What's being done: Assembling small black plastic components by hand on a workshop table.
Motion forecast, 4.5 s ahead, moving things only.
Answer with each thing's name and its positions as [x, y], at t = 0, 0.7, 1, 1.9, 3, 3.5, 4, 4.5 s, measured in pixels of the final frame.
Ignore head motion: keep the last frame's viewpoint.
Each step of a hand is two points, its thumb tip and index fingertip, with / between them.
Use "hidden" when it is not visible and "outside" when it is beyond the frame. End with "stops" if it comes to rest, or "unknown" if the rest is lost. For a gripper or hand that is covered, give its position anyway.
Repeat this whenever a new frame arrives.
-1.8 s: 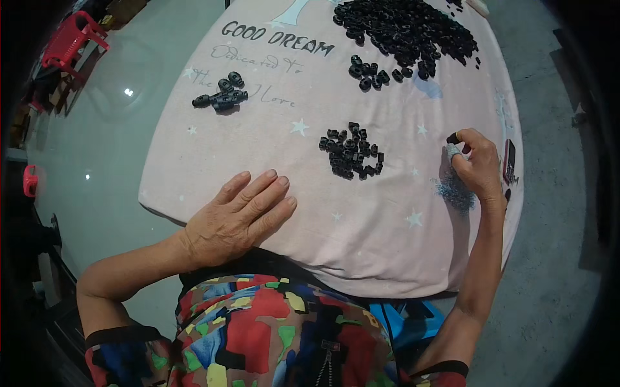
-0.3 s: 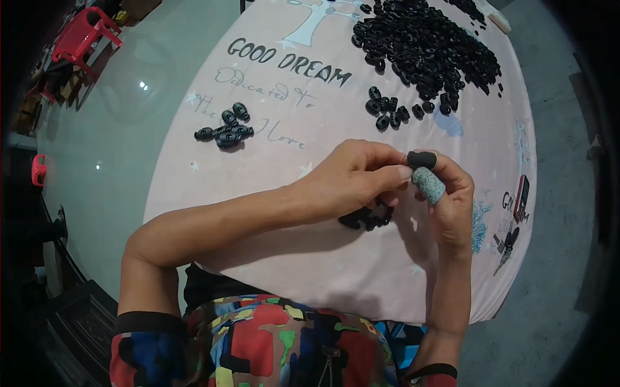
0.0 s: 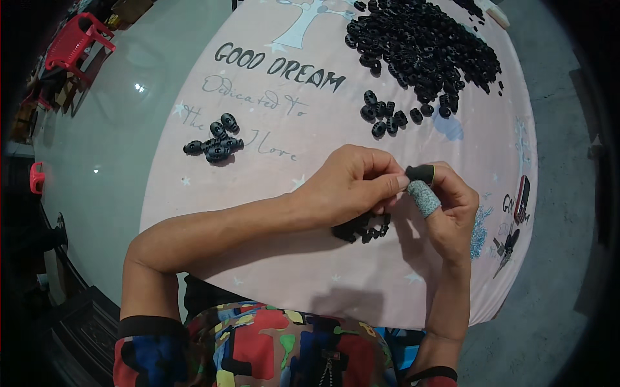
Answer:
black oval cord-lock shell: hidden [383, 114] [373, 131] [377, 135] [365, 119] [370, 132] [373, 140] [374, 139]
small black plastic plunger: hidden hidden hidden hidden [356, 182] [396, 138] stops
left hand: [406, 181]/[406, 192] [377, 120]/[382, 109] [371, 131]/[379, 130] [363, 129]/[378, 125] [356, 118]/[371, 116] [364, 132]/[373, 129] [369, 142]/[378, 139] [370, 140]/[380, 136]
right hand: [417, 187]/[413, 175] [409, 128]/[403, 126] [407, 135]/[402, 121] [393, 148]/[392, 126] [382, 190]/[373, 173] [396, 144]/[390, 127] [394, 145]/[386, 128] [400, 142]/[396, 127]

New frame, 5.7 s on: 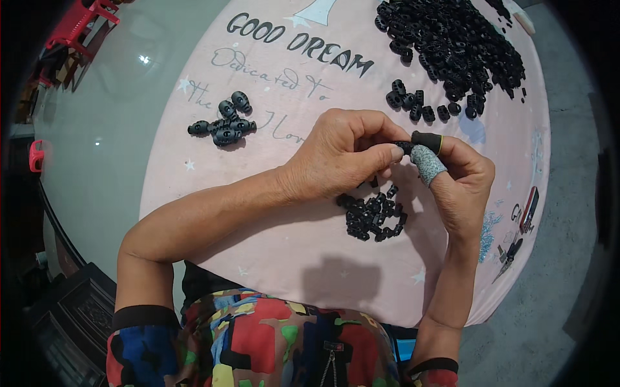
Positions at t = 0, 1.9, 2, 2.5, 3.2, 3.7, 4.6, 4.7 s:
black oval cord-lock shell: [400, 147] [412, 147] [412, 149] [416, 149] [419, 140] hidden hidden hidden
left hand: [398, 152]/[407, 148] [408, 140]/[413, 145] [411, 142]/[415, 148] [407, 150]/[410, 171] [411, 132]/[407, 163] [386, 124]/[379, 122] [304, 143]/[308, 106] [335, 155]/[340, 126]
right hand: [417, 154]/[416, 137] [416, 162]/[422, 124] [412, 161]/[418, 125] [413, 159]/[422, 122] [414, 155]/[420, 121] [414, 159]/[417, 130] [450, 155]/[448, 151] [456, 161]/[454, 157]

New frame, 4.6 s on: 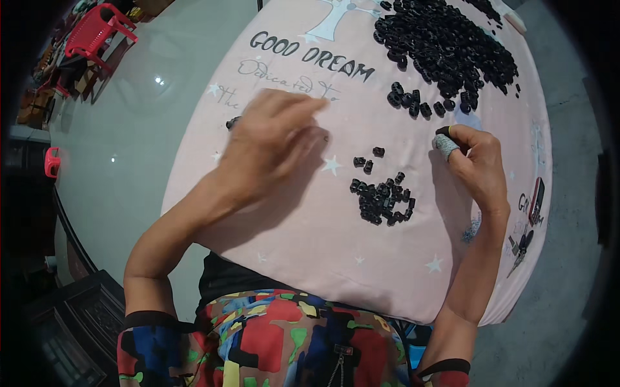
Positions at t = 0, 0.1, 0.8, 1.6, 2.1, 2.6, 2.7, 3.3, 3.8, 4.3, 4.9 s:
pile of small black plungers: [383, 197] [383, 197] [407, 205] [409, 206] [409, 206] [409, 206] [409, 206] [386, 198] [378, 203] stops
pile of tiny bluish metal springs: [472, 229] [472, 229] [472, 229] [472, 229] [495, 227] [492, 219] stops
left hand: [317, 133]/[320, 104] [344, 145]/[347, 120] [400, 208]/[412, 192] [483, 176]/[483, 173] [484, 196]/[496, 168] [477, 153]/[485, 143] [471, 145]/[477, 138] [409, 239]/[427, 193] [398, 161]/[409, 153] [378, 115]/[379, 106] [400, 112]/[409, 99]
right hand: [447, 144]/[446, 142] [454, 149]/[452, 146] [493, 175]/[492, 170] [531, 162]/[527, 163] [525, 159]/[522, 159] [502, 171]/[500, 163] [501, 165]/[499, 155] [477, 153]/[476, 144] [487, 150]/[483, 146] [475, 152]/[470, 147] [474, 156]/[467, 149]

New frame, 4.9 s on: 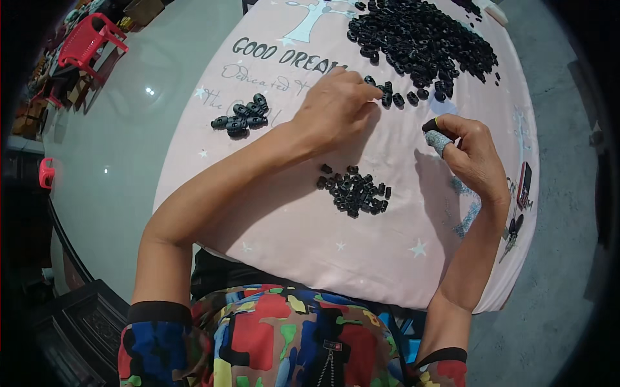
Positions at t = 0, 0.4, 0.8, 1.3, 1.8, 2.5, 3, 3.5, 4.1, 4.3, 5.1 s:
black oval cord-lock shell: hidden hidden hidden [377, 107] [366, 109] [368, 119] [370, 123] [369, 124] [358, 104] [355, 100] [357, 112]
left hand: [372, 106]/[380, 93] [379, 104]/[385, 89] [384, 89]/[388, 78] [373, 115]/[383, 99] [359, 100]/[375, 105] [367, 116]/[381, 110] [367, 128]/[375, 116] [366, 123]/[373, 120] [354, 105]/[365, 100] [352, 103]/[361, 98] [359, 118]/[364, 110]
right hand: [447, 141]/[439, 136] [449, 143]/[441, 138] [449, 138]/[438, 129] [421, 124]/[418, 113] [402, 127]/[400, 113] [402, 131]/[392, 110] [399, 138]/[387, 116] [393, 141]/[381, 114] [382, 168]/[379, 153] [386, 164]/[384, 152] [369, 179]/[362, 163]

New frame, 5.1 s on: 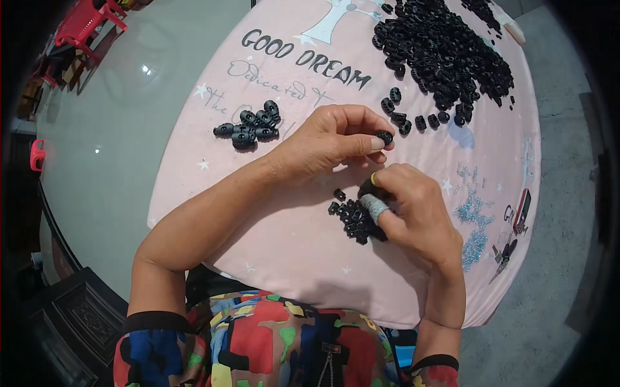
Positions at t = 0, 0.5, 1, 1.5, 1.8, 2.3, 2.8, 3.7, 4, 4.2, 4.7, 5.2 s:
black oval cord-lock shell: [384, 138] [388, 148] [389, 153] [391, 151] [390, 151] [390, 156] [393, 165] [389, 171] [390, 171] [390, 173] [393, 173] [390, 165]
small black plastic plunger: hidden [405, 154] [401, 153] [405, 150] [404, 152] [399, 157] [399, 167] hidden hidden hidden hidden hidden
left hand: [386, 147]/[391, 136] [389, 155]/[397, 145] [389, 159]/[396, 151] [389, 158]/[396, 146] [391, 161]/[397, 149] [389, 165]/[395, 153] [386, 173]/[395, 163] [386, 175]/[393, 170] [387, 173]/[393, 167] [388, 178]/[394, 172] [389, 176]/[394, 170] [391, 173]/[396, 167]
right hand: [383, 207]/[379, 189] [414, 159]/[409, 148] [406, 159]/[403, 146] [414, 156]/[409, 142] [413, 157]/[410, 143] [408, 165]/[405, 149] [406, 172]/[405, 164] [408, 182]/[406, 172] [408, 179]/[404, 170] [406, 183]/[402, 176] [411, 180]/[405, 168] [411, 177]/[406, 163]

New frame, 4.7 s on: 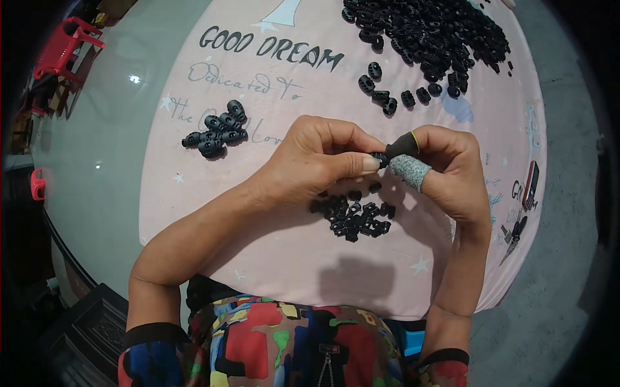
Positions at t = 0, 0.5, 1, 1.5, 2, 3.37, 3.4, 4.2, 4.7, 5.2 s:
black oval cord-lock shell: [379, 160] [375, 152] [375, 145] [379, 136] [387, 145] [234, 108] [233, 108] hidden hidden hidden
left hand: [374, 165]/[380, 156] [375, 161]/[382, 152] [375, 148]/[379, 141] [377, 137]/[385, 132] [377, 142]/[396, 148] [241, 115]/[237, 90] [236, 122]/[230, 95] [295, 128]/[306, 90] [400, 87]/[401, 60] [402, 114]/[412, 89]
right hand: [401, 165]/[392, 153] [400, 162]/[393, 147] [403, 163]/[396, 134] [384, 153]/[389, 113] [398, 158]/[399, 121] [422, 166]/[424, 160] [417, 172]/[418, 166] [415, 140]/[414, 131] [430, 140]/[429, 134] [438, 146]/[437, 140]

